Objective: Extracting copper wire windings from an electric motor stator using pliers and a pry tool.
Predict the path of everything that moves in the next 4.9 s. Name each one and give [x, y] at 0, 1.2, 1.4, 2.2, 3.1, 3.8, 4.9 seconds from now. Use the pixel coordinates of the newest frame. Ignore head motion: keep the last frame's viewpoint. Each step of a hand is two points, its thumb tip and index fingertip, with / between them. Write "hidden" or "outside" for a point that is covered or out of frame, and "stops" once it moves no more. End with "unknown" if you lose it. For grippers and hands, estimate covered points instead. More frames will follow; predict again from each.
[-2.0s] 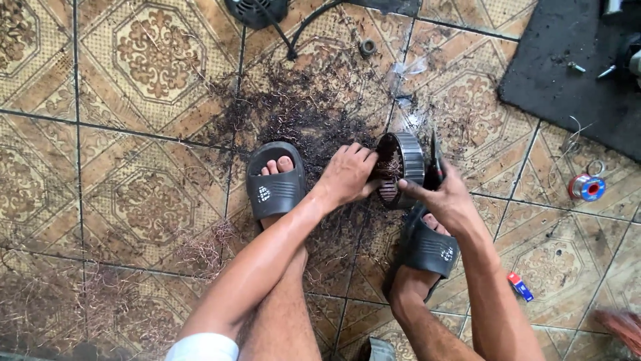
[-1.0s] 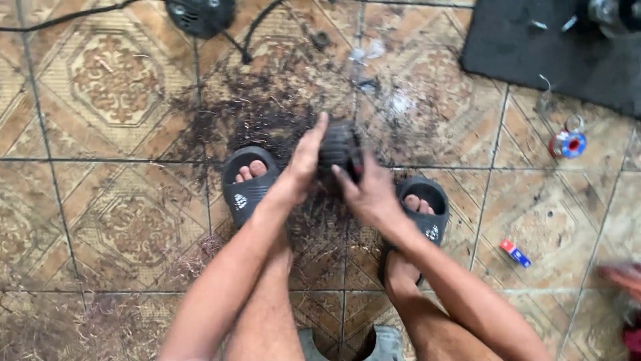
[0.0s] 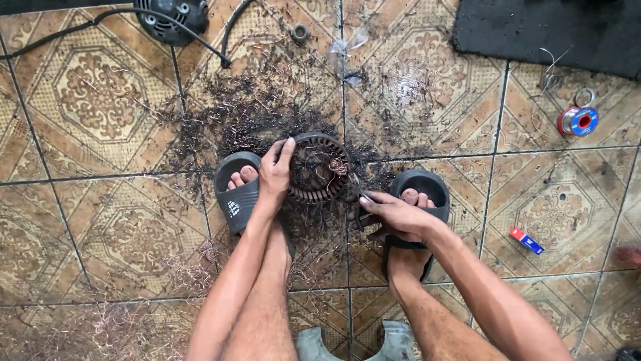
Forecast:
slotted metal stator ring: [317, 168] [317, 169] [315, 167] [316, 168] [318, 173] [351, 184] [359, 175]
black-handled pliers: [365, 198] [357, 191] [361, 187] [354, 186] [365, 206] [393, 176] [394, 156]
left hand: [292, 137]/[295, 139] [287, 138]/[293, 144] [287, 138]/[294, 144] [288, 139]/[293, 145] [295, 147]/[297, 149] [347, 185]/[345, 166] [339, 178]/[342, 183]
right hand: [360, 200]/[360, 192] [351, 200]/[355, 191] [357, 182]/[350, 189] [352, 193]/[361, 189] [365, 189]/[350, 210] [371, 188]/[379, 186] [367, 168]/[379, 166]

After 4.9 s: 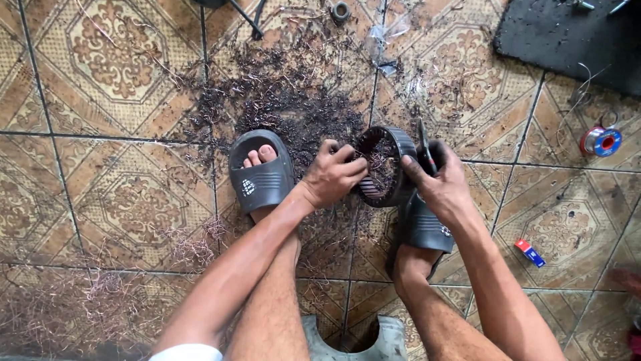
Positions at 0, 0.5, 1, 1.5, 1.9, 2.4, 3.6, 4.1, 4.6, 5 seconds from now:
slotted metal stator ring: [386, 165] [385, 166] [391, 165] [399, 160] [394, 163] [395, 159] [357, 163] [350, 142] [356, 143] [358, 140]
black-handled pliers: [426, 150] [414, 153] [440, 144] [448, 148] [422, 150] [435, 136] [392, 154] [380, 179] [372, 168] [379, 168]
left hand: [362, 167]/[364, 172] [380, 175]/[366, 172] [364, 184]/[365, 179] [341, 182]/[349, 168] [372, 163]/[372, 167] [375, 163]/[376, 168] [373, 145]/[373, 148] [333, 115]/[343, 120] [345, 116]/[352, 120] [346, 116]/[353, 121]
right hand: [396, 159]/[408, 159] [379, 167]/[404, 166] [406, 153]/[427, 151] [412, 160]/[434, 152] [382, 167]/[410, 157] [397, 149]/[422, 145] [379, 159]/[378, 160] [374, 186]/[373, 177] [361, 177]/[365, 175] [378, 177]/[377, 172]

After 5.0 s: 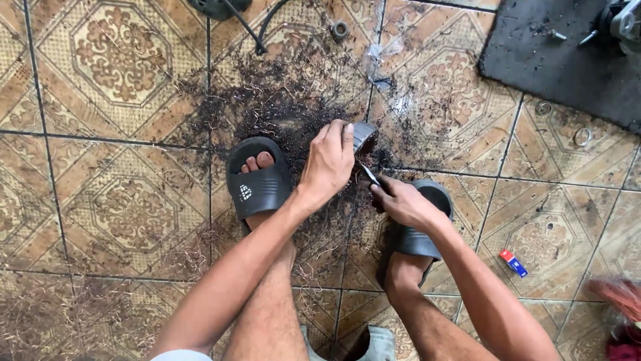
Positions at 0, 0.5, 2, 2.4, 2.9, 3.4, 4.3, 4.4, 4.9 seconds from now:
left hand: [345, 127]/[352, 132] [348, 126]/[353, 131] [361, 127]/[362, 132] [356, 125]/[358, 131] [351, 126]/[354, 131] [360, 126]/[361, 130] [348, 124]/[353, 129] [348, 125]/[352, 130] [353, 126]/[356, 130]
right hand: [373, 186]/[371, 182] [379, 206]/[376, 185] [373, 183]/[387, 194] [377, 177]/[382, 194] [369, 184]/[375, 186] [369, 175]/[369, 171] [357, 183]/[367, 196] [360, 178]/[370, 191] [358, 193]/[368, 199]

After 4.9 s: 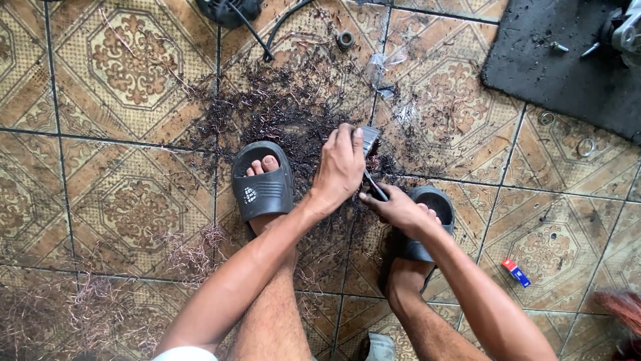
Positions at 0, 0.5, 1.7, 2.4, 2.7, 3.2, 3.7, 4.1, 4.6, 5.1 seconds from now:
black-handled pliers: [377, 188] [372, 186] [375, 186] [379, 183] [380, 183] [380, 180] [383, 173] [384, 174] [383, 173] [375, 186]
left hand: [357, 131]/[359, 136] [359, 132]/[362, 137] [355, 133]/[361, 138] [347, 127]/[354, 134] [341, 127]/[352, 134] [342, 126]/[353, 134] [341, 126]/[353, 133] [340, 128]/[351, 134] [343, 129]/[353, 136] [346, 130]/[355, 140]
right hand: [360, 198]/[371, 204] [359, 192]/[369, 205] [369, 195]/[376, 200] [377, 196]/[382, 191] [369, 196]/[383, 190] [363, 194]/[381, 190] [374, 154]/[375, 181] [374, 181]/[378, 188] [383, 158]/[375, 174] [386, 174]/[383, 211]

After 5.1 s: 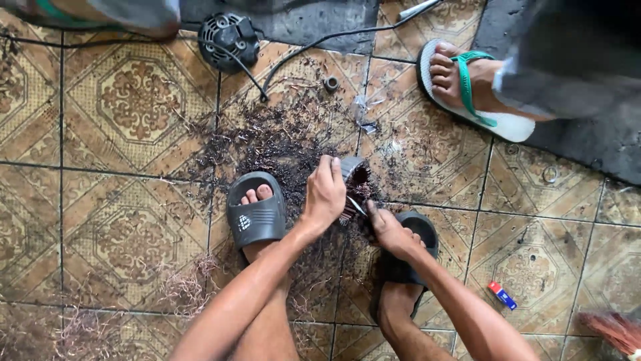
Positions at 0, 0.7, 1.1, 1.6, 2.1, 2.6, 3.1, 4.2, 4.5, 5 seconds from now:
slotted metal stator ring: [351, 187] [374, 196] [380, 185] [378, 186] [373, 188] [382, 185] [373, 201] [351, 210] [337, 191] [334, 182]
black-handled pliers: [363, 213] [422, 224] [418, 176] [416, 178] [400, 186] [426, 175] [412, 202] [377, 220] [386, 226] [378, 198]
left hand: [334, 161]/[343, 169] [381, 189]/[357, 168] [362, 192]/[362, 186] [347, 213]/[340, 210] [338, 205]/[333, 199] [336, 202]/[339, 196] [358, 215]/[355, 202] [364, 180]/[364, 197] [334, 171]/[342, 195] [316, 166]/[312, 196]
right hand: [372, 201]/[371, 236] [424, 217]/[428, 217] [387, 189]/[407, 185] [383, 190]/[404, 185] [369, 198]/[394, 189] [393, 188]/[411, 179] [383, 213]/[406, 202] [362, 231]/[359, 213] [374, 238]/[373, 228] [379, 208]/[381, 197]

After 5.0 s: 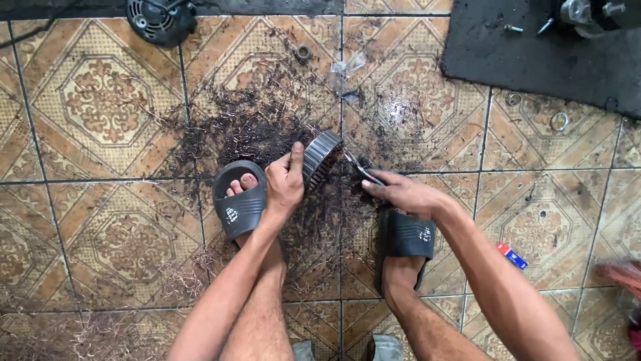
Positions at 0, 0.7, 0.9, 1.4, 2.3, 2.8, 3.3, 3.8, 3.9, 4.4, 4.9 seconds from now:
black-handled pliers: [367, 173] [361, 171] [361, 169] [360, 161] [364, 161] [353, 150] [350, 152] [342, 149] [343, 149] [345, 149] [340, 165]
left hand: [297, 148]/[299, 180] [296, 147]/[297, 179] [296, 145]/[297, 178] [299, 137]/[303, 170] [297, 136]/[304, 171] [288, 133]/[303, 167] [289, 135]/[304, 163] [283, 136]/[301, 167] [285, 136]/[302, 167] [286, 138]/[302, 168] [287, 143]/[304, 166]
right hand: [368, 185]/[371, 171] [363, 182]/[359, 170] [360, 188]/[357, 172] [357, 167]/[351, 166] [359, 173]/[363, 170] [365, 165]/[362, 162] [354, 165]/[357, 158] [339, 164]/[346, 149] [336, 160]/[343, 135] [332, 156]/[358, 147] [340, 172]/[349, 182]

